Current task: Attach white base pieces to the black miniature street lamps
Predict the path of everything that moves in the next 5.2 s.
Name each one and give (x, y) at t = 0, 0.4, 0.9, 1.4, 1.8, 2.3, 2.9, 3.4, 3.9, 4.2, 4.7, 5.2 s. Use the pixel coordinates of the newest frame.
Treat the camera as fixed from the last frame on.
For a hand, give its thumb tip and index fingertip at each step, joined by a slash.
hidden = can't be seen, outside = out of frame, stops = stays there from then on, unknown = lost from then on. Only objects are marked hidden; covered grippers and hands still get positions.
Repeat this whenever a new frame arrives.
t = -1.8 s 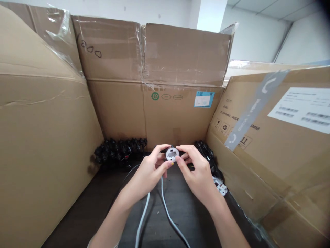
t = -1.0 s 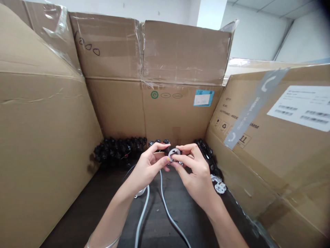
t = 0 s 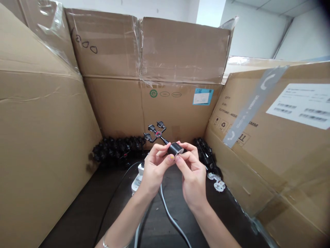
black three-lantern miniature street lamp with red bow: (164, 141) (156, 145) (155, 146) (154, 151) (156, 145) (163, 141) (166, 137) (171, 139) (175, 145) stops
white round base piece: (179, 152) (176, 149) (182, 152) (185, 157) (177, 152) (176, 152) (171, 161) (171, 160) stops
left hand: (175, 155)/(169, 150) (172, 154)/(164, 145) (177, 159)/(175, 144) (177, 166)/(176, 149) (173, 158)/(171, 141) (173, 158)/(174, 139) (169, 163)/(169, 151) (168, 161)/(172, 147) (172, 158)/(175, 148) (174, 160)/(175, 151) (171, 156)/(174, 146) (173, 156)/(173, 151)
right hand: (177, 156)/(176, 163) (175, 154)/(174, 156) (177, 155)/(181, 164) (179, 157)/(189, 169) (176, 157)/(174, 157) (174, 159)/(171, 158) (178, 160)/(173, 149) (179, 159)/(173, 149) (176, 158)/(168, 147) (178, 158)/(171, 149) (177, 156)/(168, 145) (178, 156)/(170, 149)

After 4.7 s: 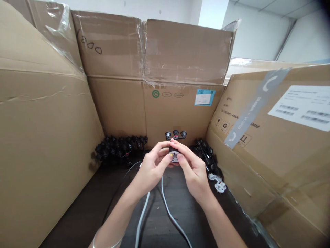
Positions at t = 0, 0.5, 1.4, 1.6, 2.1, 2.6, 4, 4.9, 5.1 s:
black three-lantern miniature street lamp with red bow: (175, 144) (175, 146) (176, 146) (177, 146) (177, 150) (176, 150) (178, 146) (178, 141) (178, 142)
right hand: (179, 155)/(171, 145) (180, 156)/(172, 148) (178, 161)/(175, 143) (179, 160)/(176, 141) (183, 158)/(177, 141) (181, 159)/(176, 141) (181, 159)/(175, 142) (182, 159)/(174, 145) (181, 160)/(173, 145)

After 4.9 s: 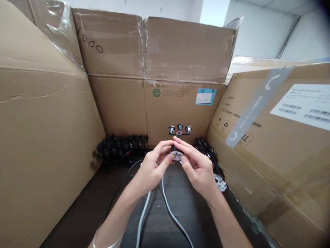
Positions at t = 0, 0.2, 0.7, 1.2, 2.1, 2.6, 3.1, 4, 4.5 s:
black three-lantern miniature street lamp with red bow: (179, 140) (180, 141) (176, 140) (163, 146) (126, 142) (131, 159) stops
left hand: (175, 156)/(178, 143) (174, 156)/(178, 143) (168, 151)/(169, 141) (163, 147)/(169, 149) (132, 144)/(130, 142) (137, 160)/(134, 163) (135, 159)/(134, 157) stops
right hand: (183, 158)/(175, 143) (182, 159)/(175, 143) (183, 158)/(174, 147) (178, 173)/(161, 168) (183, 163)/(172, 157) (185, 166)/(174, 164) (187, 168)/(178, 157) (187, 171)/(177, 161) (201, 167)/(192, 157)

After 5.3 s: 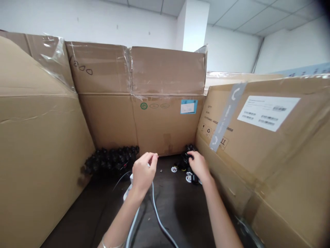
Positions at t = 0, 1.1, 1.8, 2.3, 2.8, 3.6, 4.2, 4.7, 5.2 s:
black three-lantern miniature street lamp: (185, 159) (180, 157) (157, 157) (156, 154) (153, 151) (155, 153) (159, 156) stops
white round base piece: hidden hidden (209, 184) (183, 169) (169, 159) (168, 159) (163, 170) stops
left hand: (155, 156)/(157, 161) (160, 161)/(157, 149) (160, 161)/(160, 156) (159, 162)/(159, 151) (158, 170)/(161, 154) (159, 173)/(154, 162) (167, 177)/(166, 156) (168, 178)/(168, 158) (170, 178)/(168, 158)
right hand: (192, 158)/(187, 153) (183, 148)/(183, 147) (211, 197)/(206, 193) (184, 174)/(185, 176) (170, 164)/(169, 160) (171, 165)/(165, 156) (170, 169)/(161, 168) (165, 171)/(159, 163) (168, 168)/(164, 161)

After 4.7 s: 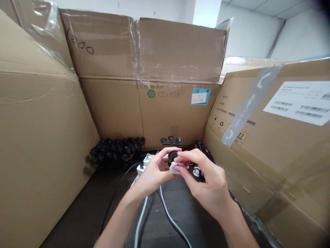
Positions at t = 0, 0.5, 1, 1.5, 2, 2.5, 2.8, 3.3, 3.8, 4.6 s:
white round base piece: (177, 168) (177, 166) (177, 163) stops
left hand: (183, 173)/(182, 151) (186, 173)/(183, 151) (181, 168)/(183, 149) (179, 164)/(183, 148) (175, 162)/(178, 147) (176, 163)/(178, 147) (176, 161)/(176, 149) (175, 160)/(171, 157) (176, 162)/(174, 157) (177, 164)/(175, 156)
right hand: (181, 166)/(177, 157) (185, 163)/(183, 155) (186, 162)/(184, 156) (184, 161)/(184, 159) (186, 161)/(184, 155) (181, 160)/(176, 151) (182, 159)/(177, 152) (182, 159)/(178, 152) (181, 156)/(180, 152) (182, 155)/(182, 153)

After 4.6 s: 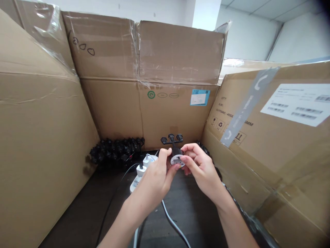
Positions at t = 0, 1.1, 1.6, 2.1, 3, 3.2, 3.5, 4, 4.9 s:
black three-lantern miniature street lamp: (174, 147) (175, 149) (174, 149) (175, 148) (176, 147) (176, 147) (170, 148) (168, 149) (169, 151)
white round base piece: (178, 161) (176, 157) (177, 158) (178, 161) (178, 162) (178, 162) (171, 158) (171, 160) (171, 156)
left hand: (177, 164)/(174, 156) (180, 163)/(176, 156) (177, 161)/(174, 156) (174, 158)/(174, 160) (175, 160)/(177, 158) (173, 159)/(175, 157) (169, 154)/(169, 155) (172, 156)/(169, 157) (172, 159)/(170, 153)
right hand: (181, 155)/(181, 153) (182, 151)/(181, 153) (182, 155)/(175, 150) (181, 159)/(175, 151) (182, 159)/(177, 152) (179, 158)/(175, 153) (173, 154)/(169, 150) (173, 156)/(170, 153) (171, 158)/(170, 152)

